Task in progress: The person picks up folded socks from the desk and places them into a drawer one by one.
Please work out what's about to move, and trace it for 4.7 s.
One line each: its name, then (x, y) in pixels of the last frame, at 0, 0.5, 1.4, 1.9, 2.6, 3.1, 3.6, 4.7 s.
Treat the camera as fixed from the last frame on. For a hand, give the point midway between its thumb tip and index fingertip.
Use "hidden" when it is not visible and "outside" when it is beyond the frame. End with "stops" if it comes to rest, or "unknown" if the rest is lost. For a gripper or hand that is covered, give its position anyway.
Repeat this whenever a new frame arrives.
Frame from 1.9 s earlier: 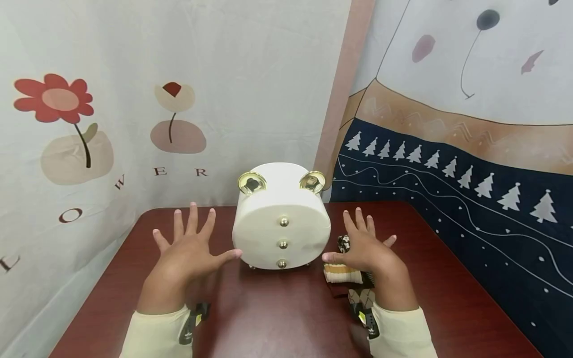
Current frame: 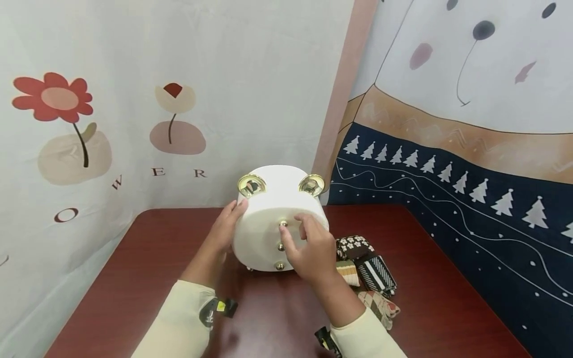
white drawer with gold knob: (281, 219) (281, 219) (283, 220) (283, 222) (284, 226) (284, 231) (284, 234) (284, 241)
right hand: (282, 223) (272, 224) (274, 227) (276, 231) (278, 240) (279, 248) (279, 253) (281, 261)

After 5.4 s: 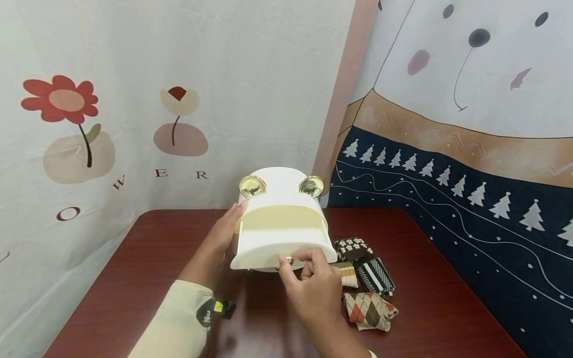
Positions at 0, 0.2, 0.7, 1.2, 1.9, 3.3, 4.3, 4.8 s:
green, orange and cream striped folded socks: (346, 274) (346, 274) (346, 274) (346, 274) (346, 274) (331, 279) stops
right hand: (281, 261) (292, 262) (320, 254) (339, 258) (327, 262) (315, 271) (317, 273) (316, 281)

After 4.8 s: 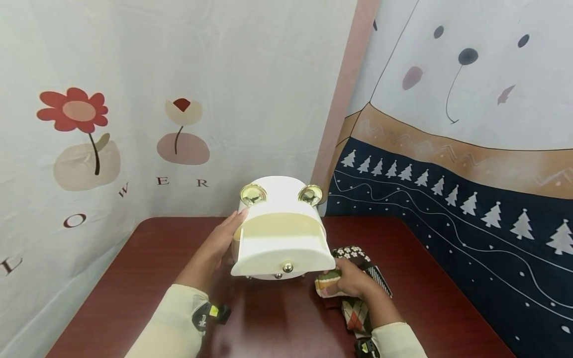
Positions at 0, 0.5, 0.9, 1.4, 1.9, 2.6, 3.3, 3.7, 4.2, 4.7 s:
green, orange and cream striped folded socks: (330, 283) (333, 275) (345, 261) (352, 240) (354, 224) (308, 212) (276, 218) (266, 221) (262, 232) (255, 236)
right hand: (315, 286) (318, 276) (328, 262) (338, 244) (336, 225) (290, 214) (263, 216) (252, 223) (256, 236) (252, 233)

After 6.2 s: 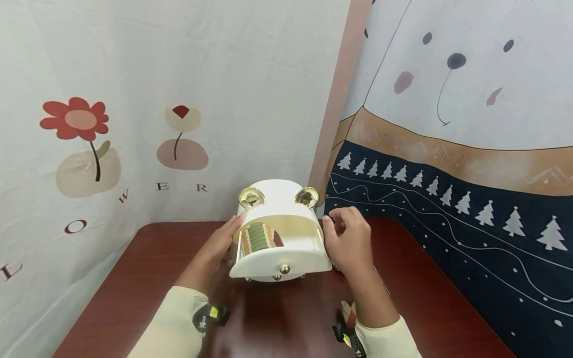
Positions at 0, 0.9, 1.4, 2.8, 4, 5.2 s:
beige argyle folded socks: (349, 314) (349, 314) (349, 314) (364, 318) (359, 318) (356, 292)
right hand: (320, 218) (336, 235) (336, 271) (350, 316) (342, 316) (338, 293)

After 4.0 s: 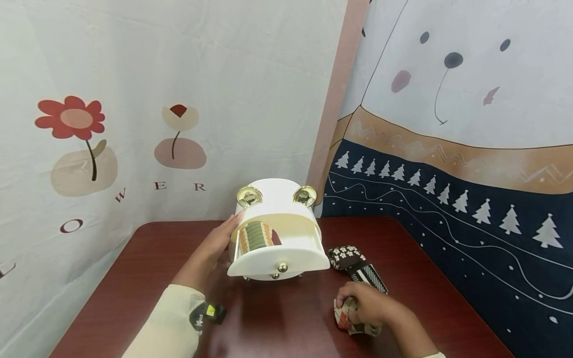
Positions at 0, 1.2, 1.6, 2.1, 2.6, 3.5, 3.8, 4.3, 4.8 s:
beige argyle folded socks: (355, 315) (353, 289) (352, 270) (349, 252) (344, 238) (317, 218) (306, 217) (298, 221) (297, 227)
right hand: (340, 314) (336, 291) (336, 277) (333, 255) (328, 243) (299, 220) (289, 217) stops

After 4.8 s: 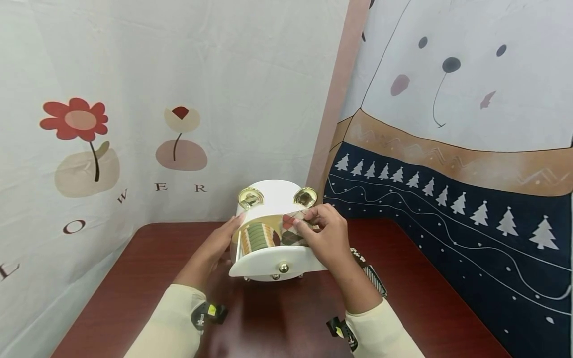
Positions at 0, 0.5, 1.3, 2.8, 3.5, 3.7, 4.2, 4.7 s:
white drawer with gold knob: (279, 250) (279, 250) (279, 250) (279, 250) (279, 248) (279, 246) (279, 242) (278, 238)
right hand: (292, 222) (297, 218) (300, 221) (280, 261) (274, 269) (275, 266) (275, 259) (273, 252)

